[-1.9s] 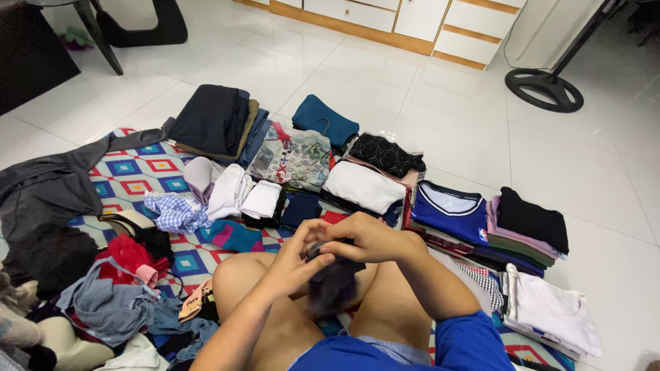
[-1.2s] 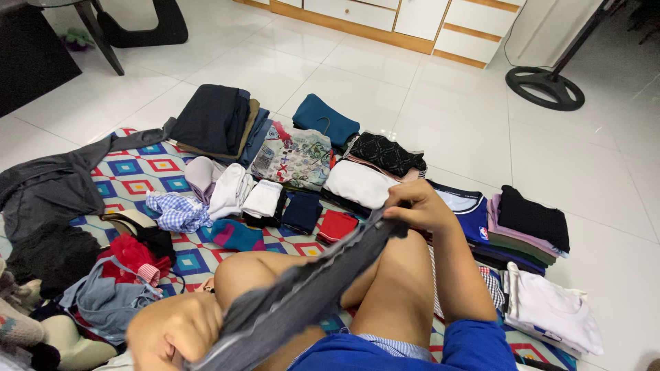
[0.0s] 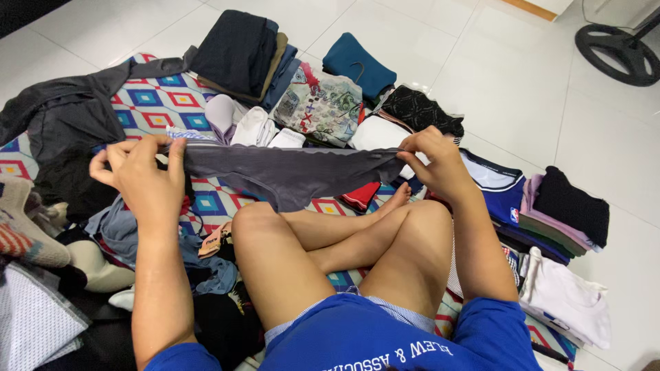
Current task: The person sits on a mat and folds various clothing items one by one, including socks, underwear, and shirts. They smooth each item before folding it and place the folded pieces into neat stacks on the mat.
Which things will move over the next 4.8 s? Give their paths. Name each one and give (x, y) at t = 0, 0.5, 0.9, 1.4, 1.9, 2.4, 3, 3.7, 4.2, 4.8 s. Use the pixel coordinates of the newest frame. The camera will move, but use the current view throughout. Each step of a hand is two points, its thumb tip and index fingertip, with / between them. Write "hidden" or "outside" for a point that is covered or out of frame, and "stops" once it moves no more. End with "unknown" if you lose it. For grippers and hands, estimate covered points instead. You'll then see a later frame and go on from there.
dark gray underwear: (293, 173) (289, 188) (290, 165) (293, 171) (276, 200) (276, 275) (278, 248) (280, 244) (264, 245) (272, 240)
left hand: (184, 147)/(172, 152) (170, 146)/(163, 154) (170, 154)/(170, 148) (190, 167)/(176, 162) (170, 202)/(162, 207) (181, 279)/(169, 270) (243, 216)/(235, 207) (285, 216)/(278, 207) (262, 202)/(254, 201) (256, 201)/(247, 198)
right hand: (401, 156)/(407, 152) (401, 185)/(413, 184) (390, 156)/(405, 156) (386, 149)/(398, 148) (369, 159)/(376, 158) (355, 210)/(352, 202) (319, 201)/(319, 196) (328, 197)/(328, 192) (279, 240)/(272, 221) (278, 297)/(266, 280)

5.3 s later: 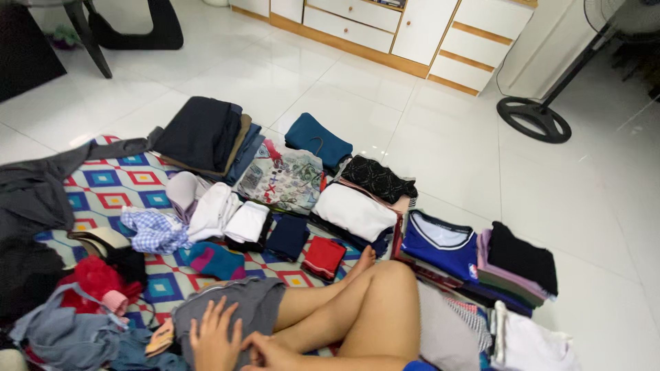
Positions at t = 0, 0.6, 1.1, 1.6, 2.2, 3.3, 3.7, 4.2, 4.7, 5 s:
dark gray underwear: (237, 312) (236, 325) (232, 337) (222, 340) (230, 327) (238, 316) (224, 320) (223, 318) (252, 294) (265, 301)
left hand: (240, 324)/(234, 305) (239, 339)/(236, 321) outside/(240, 370) (232, 370)/(234, 367) (221, 361)/(217, 363) (209, 329)/(203, 331) (182, 349)/(183, 348) (182, 335)/(191, 329) (230, 284)/(234, 276) (230, 302)/(230, 296)
right hand: (242, 370)/(240, 350) outside outside outside (259, 349)/(262, 350) (208, 367)/(214, 312) (210, 359)/(217, 304) (206, 361)/(215, 304) (236, 304)/(234, 300) (278, 277)/(258, 283)

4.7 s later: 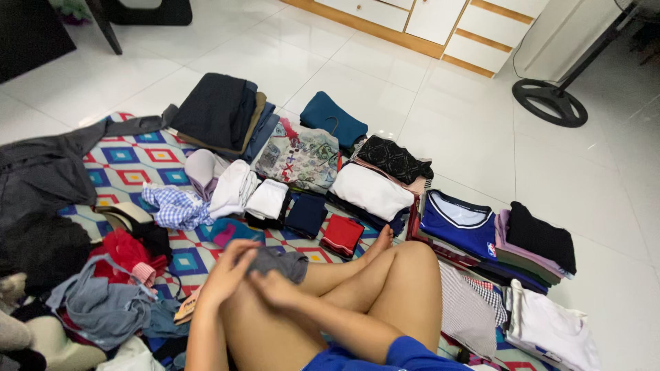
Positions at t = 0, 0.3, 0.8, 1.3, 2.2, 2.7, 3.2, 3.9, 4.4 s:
dark gray underwear: (270, 266) (285, 271) (282, 302) (230, 252) (249, 317) (249, 303) (252, 298) (252, 292) (250, 292)
left hand: (249, 256)/(252, 249) (252, 273)/(251, 267) (266, 289)/(264, 277) (223, 284)/(215, 273) (243, 345)/(231, 340) (242, 342)/(228, 338) (238, 319)/(225, 322) (243, 319)/(228, 320) (247, 338)/(225, 314)
right hand: (255, 275)/(252, 272) (297, 249)/(277, 255) (301, 284)/(282, 283) (266, 277)/(260, 259) (221, 300)/(220, 290) (263, 295)/(252, 295) (241, 274)/(234, 256) (245, 346)/(247, 286) (253, 339)/(242, 297)

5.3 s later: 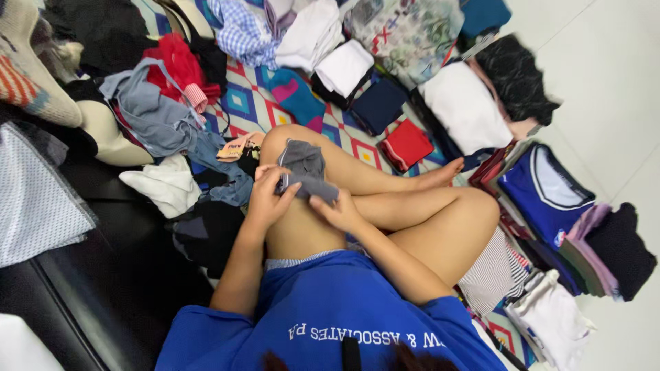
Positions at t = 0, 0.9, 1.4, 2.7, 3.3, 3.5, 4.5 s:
dark gray underwear: (304, 173) (300, 174) (397, 160) (412, 150) (423, 132) stops
steel blue underwear: (225, 167) (225, 167) (225, 167) (225, 167) (225, 167) (229, 182) (379, 169)
left hand: (298, 186)/(291, 176) (298, 153)/(284, 148) (410, 139)/(406, 119) (419, 176)/(426, 156) (208, 191)/(196, 189) (244, 198)/(226, 195) (372, 202)/(386, 179)
right hand: (314, 199)/(312, 187) (321, 162)/(331, 155) (412, 154)/(415, 145) (439, 148)/(454, 154) (420, 141)/(429, 132) (406, 151)/(413, 142) (352, 196)/(348, 164)

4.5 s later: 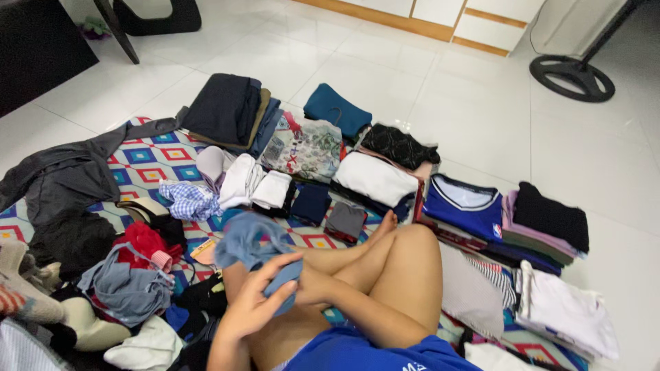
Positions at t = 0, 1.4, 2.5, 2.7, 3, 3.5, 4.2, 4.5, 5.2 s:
steel blue underwear: (258, 253) (284, 241) (308, 225) (310, 211) (329, 279) (345, 191) (341, 204) (338, 209) (347, 191)
left hand: (286, 286)/(290, 263) (316, 232)/(323, 216) (237, 211)/(253, 185) (200, 202)/(218, 192) (258, 274)/(265, 267) (258, 199)/(256, 200) (249, 199)/(243, 191) (221, 197)/(226, 196) (252, 194)/(261, 190)
right hand: (280, 293)/(266, 269) (320, 240)/(317, 228) (381, 227)/(382, 216) (432, 220)/(412, 224) (418, 256)/(430, 254) (435, 196)/(427, 172) (445, 197)/(450, 199) (452, 179)/(458, 190) (448, 184)/(443, 184)

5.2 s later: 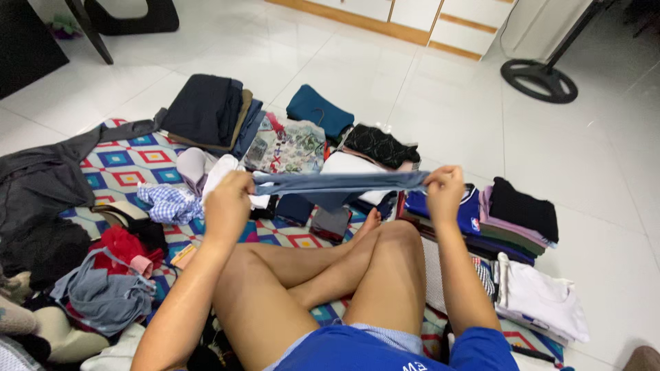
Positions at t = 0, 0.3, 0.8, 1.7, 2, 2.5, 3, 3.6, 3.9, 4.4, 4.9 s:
steel blue underwear: (335, 187) (319, 216) (320, 203) (309, 166) (309, 189) (287, 195) (265, 298) (261, 298) (268, 294) (262, 296) (257, 288)
left hand: (240, 190)/(249, 186) (244, 210)/(254, 181) (235, 189)/(218, 179) (203, 160)/(199, 146) (202, 163)/(191, 160) (173, 201)/(169, 203) (159, 321)/(161, 314) (205, 276)/(197, 271) (262, 259)/(254, 251) (252, 265)/(243, 255) (239, 257)/(230, 251)
right hand: (433, 179)/(428, 179) (408, 230)/(390, 225) (431, 203)/(425, 204) (431, 158)/(431, 154) (427, 157)/(430, 153) (393, 183)/(392, 179) (345, 222)/(343, 220) (293, 238)/(294, 237) (299, 230)/(300, 229) (273, 287)/(265, 274) (264, 337)/(246, 314)

